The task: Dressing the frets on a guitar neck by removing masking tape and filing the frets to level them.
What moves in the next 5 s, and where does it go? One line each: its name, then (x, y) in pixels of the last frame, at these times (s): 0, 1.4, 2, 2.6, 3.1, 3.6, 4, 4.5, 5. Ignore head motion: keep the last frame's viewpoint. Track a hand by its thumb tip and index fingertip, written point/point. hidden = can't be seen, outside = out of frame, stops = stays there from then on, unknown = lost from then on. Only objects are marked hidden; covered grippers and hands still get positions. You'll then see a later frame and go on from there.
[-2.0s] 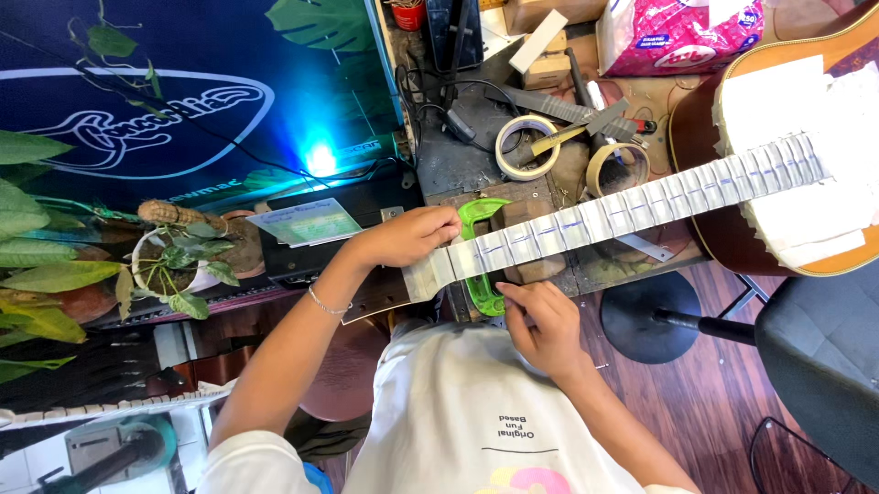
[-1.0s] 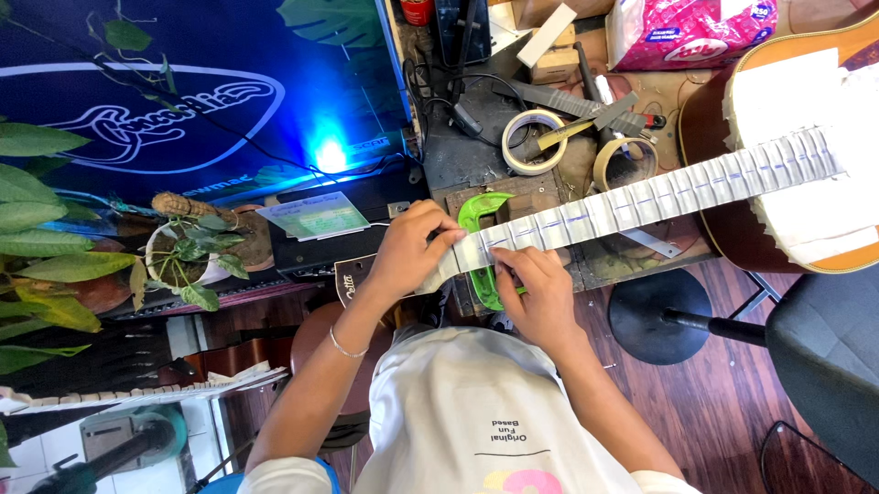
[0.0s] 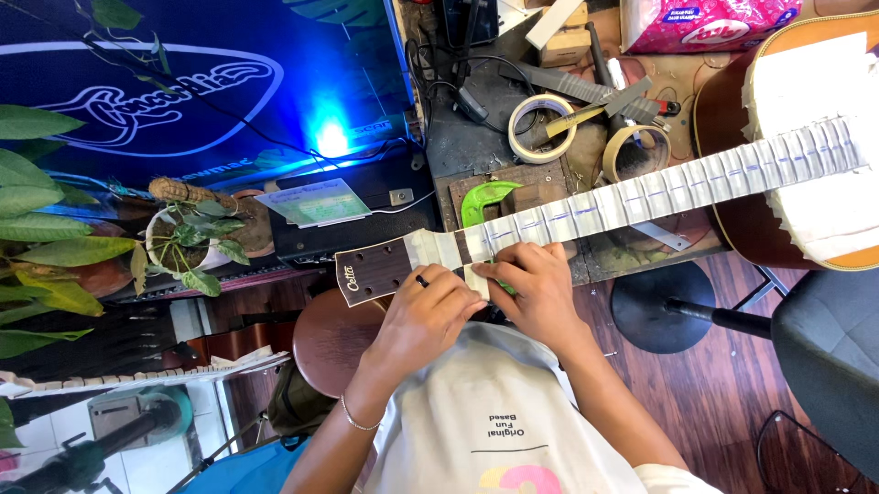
long masking tape strip: (477, 281) (579, 235) stops
left hand: (484, 297)/(474, 304) (582, 207)/(571, 205) (531, 176)/(517, 172) (493, 223)/(493, 226) (478, 232)/(475, 236) (474, 233)/(470, 236) (487, 237)/(489, 232) stops
right hand: (484, 276)/(480, 273) (577, 241)/(574, 251) (587, 252)/(581, 253) (620, 237)/(606, 220) (608, 247)/(592, 231) (600, 252)/(585, 238) (620, 255)/(599, 238) (630, 260)/(640, 239) (484, 287)/(483, 281)

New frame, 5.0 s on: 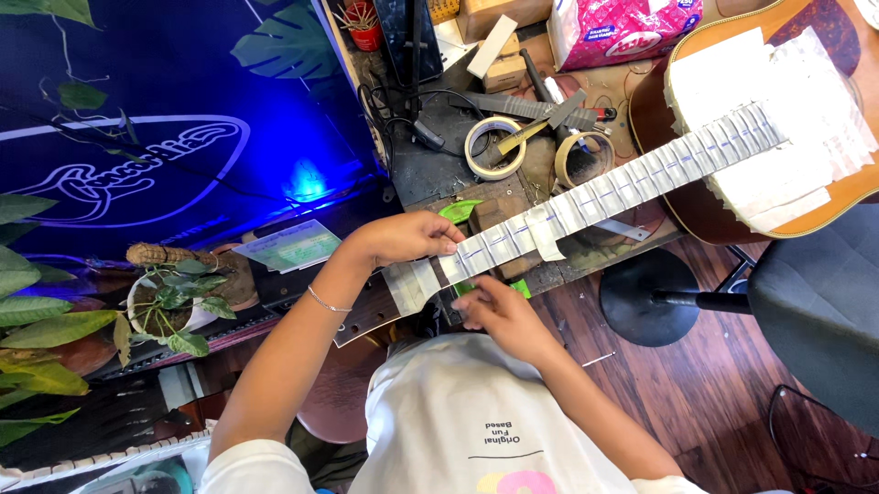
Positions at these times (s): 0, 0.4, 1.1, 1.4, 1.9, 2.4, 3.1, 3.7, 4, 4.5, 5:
left hand: (460, 252)/(468, 247) (460, 249)/(469, 243) (460, 246)/(475, 229) (462, 248)/(478, 233) (460, 249)/(476, 230) (464, 251)/(478, 240) (454, 242)/(449, 247) (451, 240)/(447, 248) (452, 237)/(448, 249) (453, 237)/(443, 245) (444, 241)/(443, 249)

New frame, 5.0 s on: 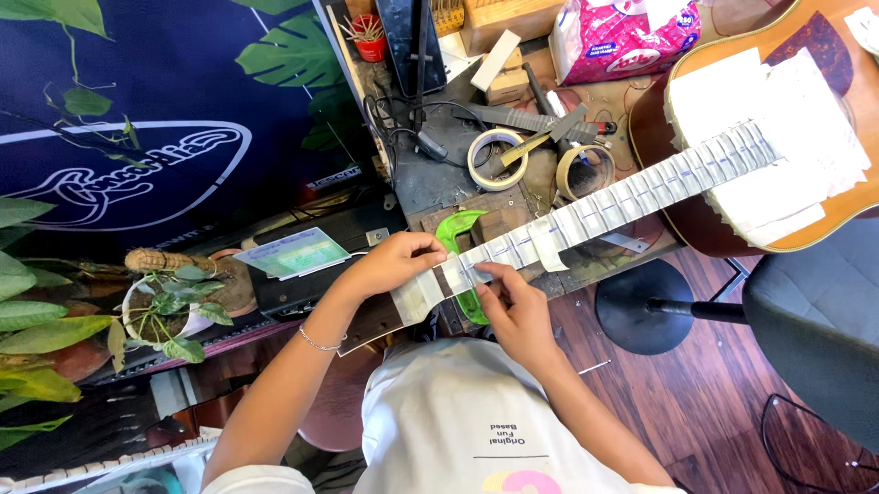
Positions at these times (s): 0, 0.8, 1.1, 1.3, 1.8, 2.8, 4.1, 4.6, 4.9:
short, wide masking tape strip: (456, 276) (456, 276) (456, 276) (456, 276) (456, 273) (472, 306) (472, 309) (481, 268) (481, 267)
left hand: (445, 254)/(444, 262) (450, 258)/(442, 263) (451, 259)/(447, 270) (452, 259)/(448, 272) (459, 269)/(457, 280) (492, 319)/(490, 318) (462, 298)/(464, 297) (481, 240)/(478, 240) (480, 238)/(479, 239)
right hand: (483, 289)/(479, 270) (482, 288)/(475, 268) (480, 293)/(474, 271) (480, 293)/(472, 271) (478, 295)/(470, 270) (472, 310)/(463, 300) (480, 321)/(479, 309) (498, 287)/(492, 293) (497, 291)/(498, 292)

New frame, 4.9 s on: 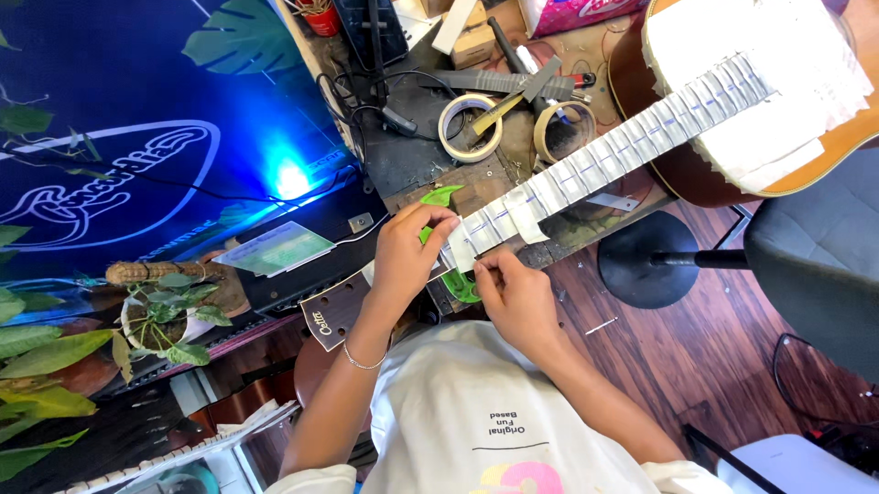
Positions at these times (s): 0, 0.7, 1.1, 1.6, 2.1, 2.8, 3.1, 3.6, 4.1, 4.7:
small steel ruler: (611, 202) (609, 200) (606, 204) (620, 223) (637, 233) (661, 220) (637, 284) (477, 299) (440, 285) (442, 284)
left hand: (454, 217)/(454, 219) (471, 258)/(452, 211) (473, 259)/(452, 213) (465, 232)/(453, 203) (575, 246)/(581, 237) (618, 234)/(609, 253) (604, 264)/(596, 277) (464, 266)/(464, 277) (433, 273)/(429, 260) (434, 272)/(422, 251)
right hand: (480, 270)/(482, 271) (613, 219)/(628, 203) (607, 217)/(622, 214) (600, 241)/(608, 232) (627, 255)/(622, 244) (637, 273)/(635, 267) (618, 306)/(634, 289) (490, 328)/(490, 328) (455, 308)/(454, 302) (460, 308)/(454, 296)

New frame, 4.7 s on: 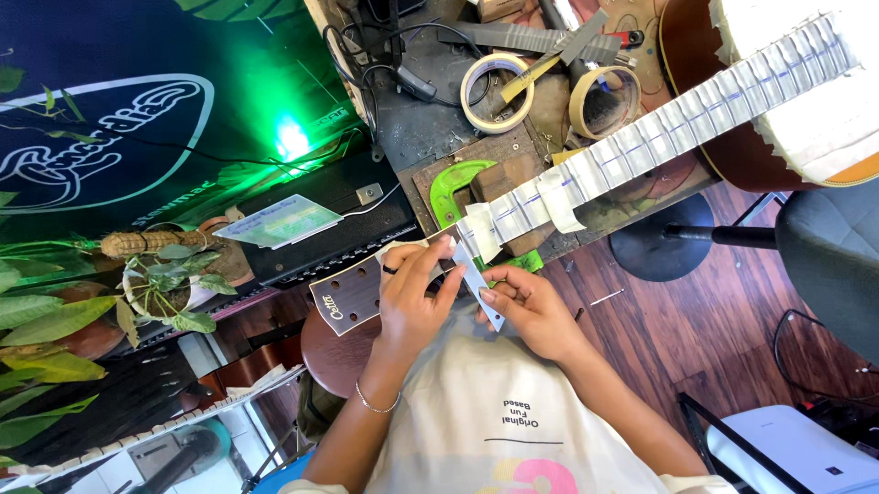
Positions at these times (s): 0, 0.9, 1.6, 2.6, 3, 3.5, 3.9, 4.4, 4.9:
small steel ruler: (475, 283) (481, 303) (478, 305) (477, 304) (481, 302) (478, 302) (479, 302) (481, 304) (490, 298)
left hand: (461, 263)/(450, 240) (465, 270)/(465, 255) (465, 269)/(464, 257) (467, 268)/(465, 261) (470, 268)/(467, 255) (470, 270)/(463, 250) stops
right hand: (485, 297)/(477, 283) (483, 317)/(476, 303) (477, 319)/(473, 306) (474, 318)/(471, 305) (478, 316)/(472, 306) (474, 318)/(472, 306) (475, 315)/(472, 305) (477, 316)/(475, 307) (489, 312)/(484, 297)

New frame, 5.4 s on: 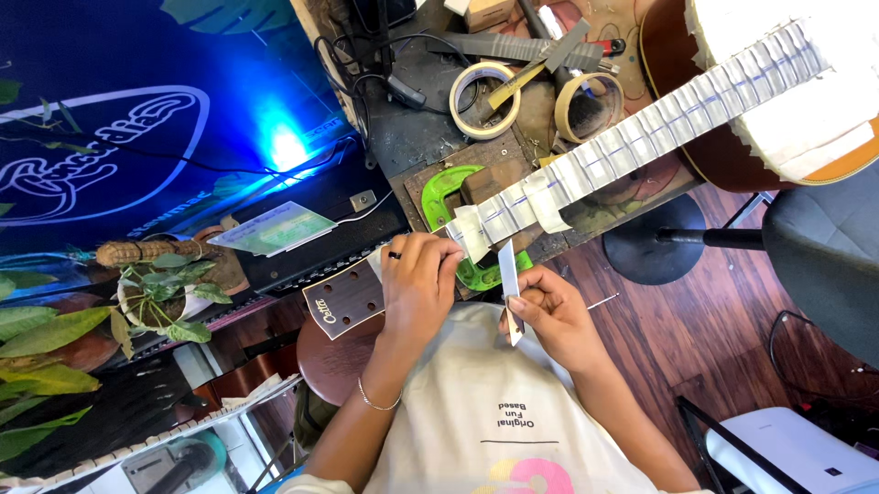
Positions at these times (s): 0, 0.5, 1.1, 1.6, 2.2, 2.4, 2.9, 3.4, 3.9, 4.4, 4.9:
small steel ruler: (511, 291) (512, 298) (473, 300) (462, 284) (459, 284) (460, 284) (458, 282) (485, 291) (497, 291) (540, 292) (627, 231)
left hand: (462, 250)/(456, 253) (430, 218)/(433, 226) (401, 213)/(415, 208) (435, 248)/(430, 259) (454, 265)/(426, 261) (455, 268)/(428, 261) (452, 266)/(427, 261) (443, 243)/(439, 232) (438, 219)/(435, 227) (404, 213)/(408, 230) (491, 204)/(488, 213)
right hand: (508, 303)/(507, 293) (512, 310)/(509, 300) (477, 314)/(473, 303) (465, 294)/(463, 283) (464, 293)/(461, 285) (465, 293)/(462, 285) (465, 293)/(462, 284) (487, 299)/(485, 289) (497, 297)/(496, 287) (553, 304)/(549, 292) (628, 243)/(628, 235)

